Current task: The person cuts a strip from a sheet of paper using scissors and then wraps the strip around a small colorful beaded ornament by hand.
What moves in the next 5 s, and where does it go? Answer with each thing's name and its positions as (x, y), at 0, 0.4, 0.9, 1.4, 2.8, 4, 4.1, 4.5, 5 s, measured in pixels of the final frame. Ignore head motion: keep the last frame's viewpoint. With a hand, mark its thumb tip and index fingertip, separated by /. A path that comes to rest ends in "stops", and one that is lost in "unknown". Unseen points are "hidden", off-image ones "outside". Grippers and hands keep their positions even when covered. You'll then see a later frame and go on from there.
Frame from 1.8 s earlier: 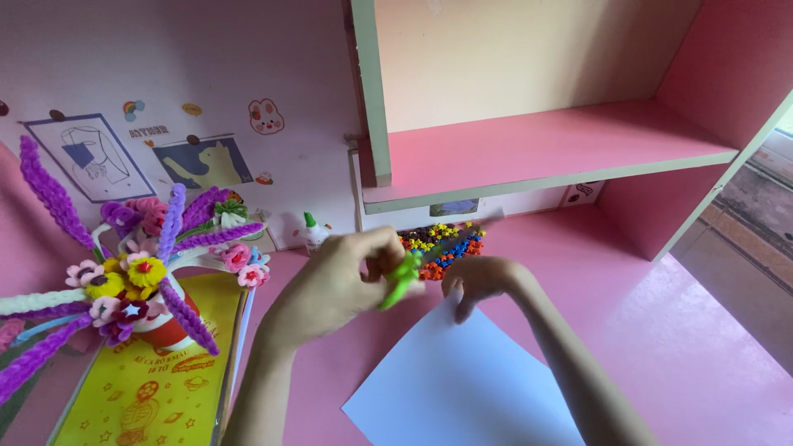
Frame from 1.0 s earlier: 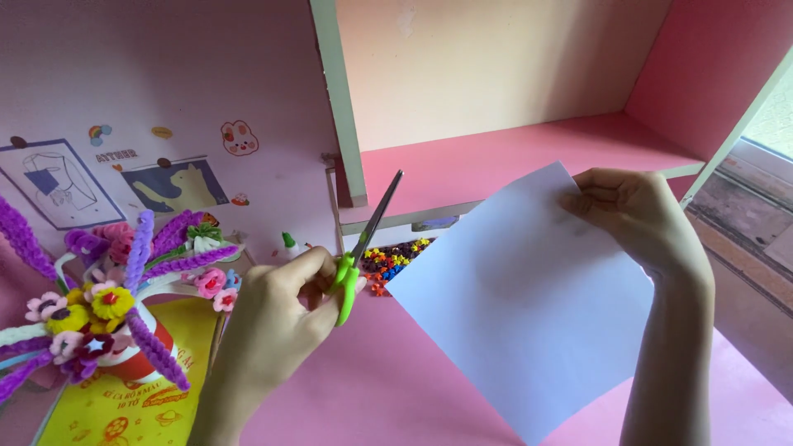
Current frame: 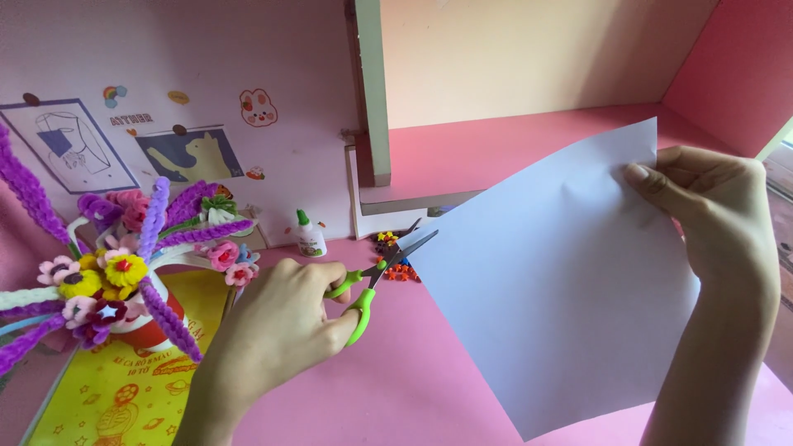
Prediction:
white paper sheet: (558, 279) (556, 282) (560, 278) (561, 279) (537, 278) (512, 292) (507, 292) (510, 292) (514, 293)
left hand: (361, 303)/(334, 311) (364, 306)/(333, 321) (365, 303)/(322, 328) (366, 296)/(318, 325) (364, 292)/(335, 311) (364, 296)/(342, 305) (365, 297)/(342, 304) (364, 291)/(342, 306) (362, 288)/(335, 306)
right hand: (624, 172)/(623, 167) (623, 172)/(621, 170) (627, 171)/(626, 170) (625, 169)/(625, 181) (596, 172)/(596, 182) (541, 208)/(544, 214) (535, 211)/(531, 211) (535, 210)/(536, 214) (539, 208)/(541, 216)

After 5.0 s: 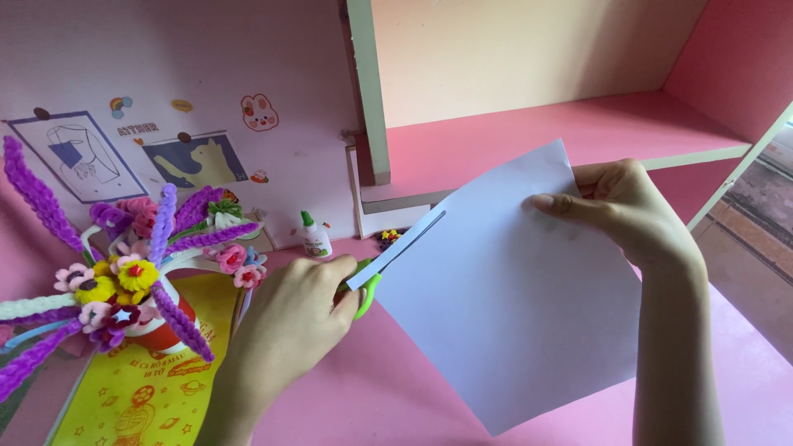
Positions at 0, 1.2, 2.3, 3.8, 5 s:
green-handled scissors: (383, 266) (389, 270) (390, 268) (395, 266) (401, 259)
white paper sheet: (511, 287) (494, 299) (477, 305) (466, 319) (465, 324)
left hand: (358, 287)/(332, 306) (371, 294)/(343, 314) (381, 294)/(348, 308) (386, 291)/(363, 301) (390, 282)/(367, 302)
right hand: (532, 202)/(535, 210) (503, 217)/(501, 224) (483, 233)/(472, 238) (454, 253)/(479, 270) (451, 249)/(464, 264)

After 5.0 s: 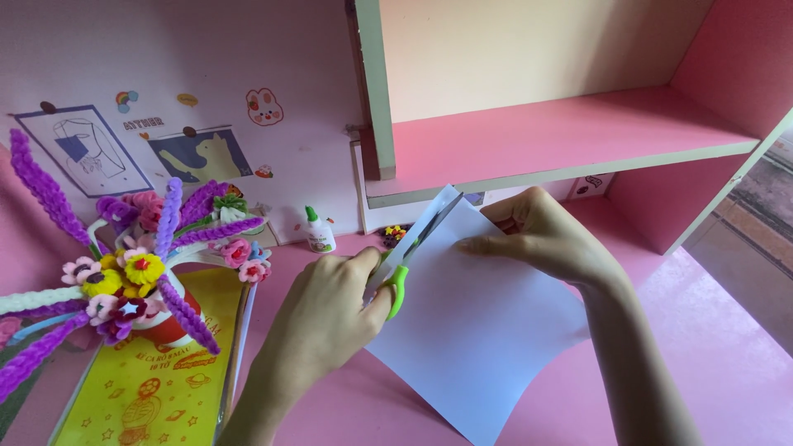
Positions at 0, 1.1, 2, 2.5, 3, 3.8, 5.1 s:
green-handled scissors: (408, 254) (446, 332) (438, 342) stops
white paper sheet: (471, 320) (463, 366) stops
narrow white paper strip: hidden (441, 302) (420, 289) (433, 224) (468, 279) (468, 265) (422, 246)
left hand: (394, 278)/(371, 298) (425, 343)/(421, 353) (404, 346)/(399, 310) (455, 238)/(440, 253) (417, 219)/(423, 224) (411, 212)/(416, 220) (416, 219)/(414, 205)
right hand: (456, 246)/(469, 261) (457, 277)/(438, 266) (438, 246)/(446, 241) (438, 208)/(440, 226) (446, 218)/(432, 216) (432, 232)/(424, 239) (438, 208)/(423, 228)

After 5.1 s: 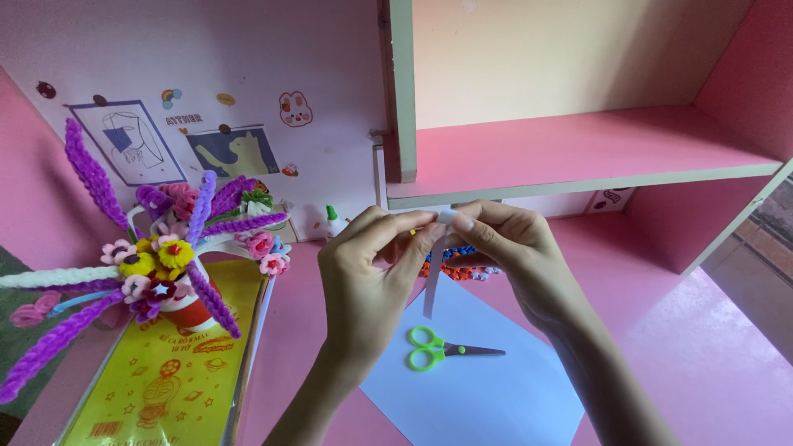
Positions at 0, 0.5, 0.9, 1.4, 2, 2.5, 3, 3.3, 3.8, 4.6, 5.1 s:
narrow white paper strip: (437, 254) (431, 257) (449, 218) (433, 222) (377, 429) (377, 429) (413, 394) (450, 358) (499, 295) (476, 198) (465, 194)
left hand: (434, 227)/(432, 214) (443, 226)/(451, 221) (439, 222)/(450, 217) (416, 220)/(429, 220) (421, 216)/(432, 227) outside unknown
right hand: (456, 218)/(439, 237) (455, 221)/(456, 216) (449, 235)/(459, 226) (455, 231)/(454, 233) (452, 250)/(450, 242) (454, 281)/(450, 284) (450, 286)/(449, 293) (456, 275)/(447, 269) (494, 225)/(464, 224) (478, 214)/(489, 210) (472, 215)/(482, 213)

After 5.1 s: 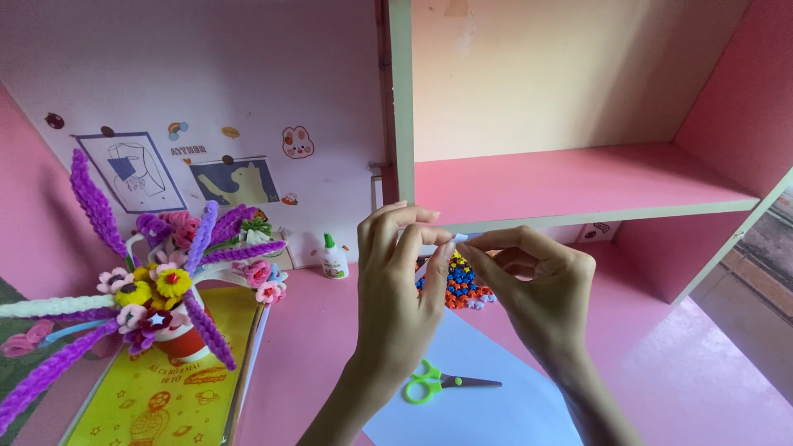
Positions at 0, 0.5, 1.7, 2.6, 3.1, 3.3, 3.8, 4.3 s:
narrow white paper strip: (454, 239) (451, 249) (451, 254) (445, 289) (466, 273) (470, 320) (481, 264) (410, 282)
left hand: (445, 241)/(445, 244) (449, 254)/(447, 260) (451, 249)/(454, 230) (452, 244)/(450, 236) (446, 242)/(451, 239) (458, 240)/(459, 235) (463, 254)/(462, 234) (443, 242)/(452, 237)
right hand: (462, 252)/(471, 250) (461, 258)/(461, 261) (479, 245)/(481, 261) (448, 249)/(451, 240) (469, 247)/(463, 227) (466, 249)/(462, 230) (476, 237)/(470, 218) (469, 244)/(462, 229)

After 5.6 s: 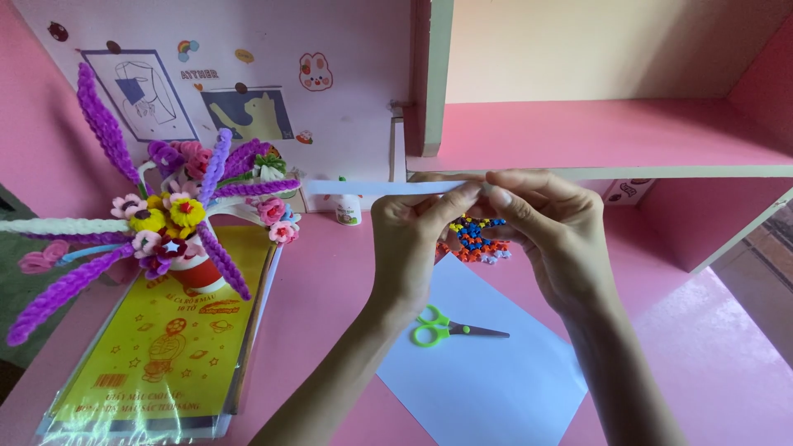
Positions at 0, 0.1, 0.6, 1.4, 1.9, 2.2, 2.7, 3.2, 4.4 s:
narrow white paper strip: (399, 187) (398, 181) (449, 177) (431, 166) (456, 171) (442, 172) (443, 179) (445, 182) (453, 187)
left hand: (480, 189)/(482, 180) (480, 189)/(483, 182) (474, 191)/(483, 194) (483, 184)/(480, 197) (485, 184)/(489, 202) (483, 184)/(486, 198) (475, 185)/(490, 188) (486, 192)/(481, 217) (485, 190)/(491, 206)

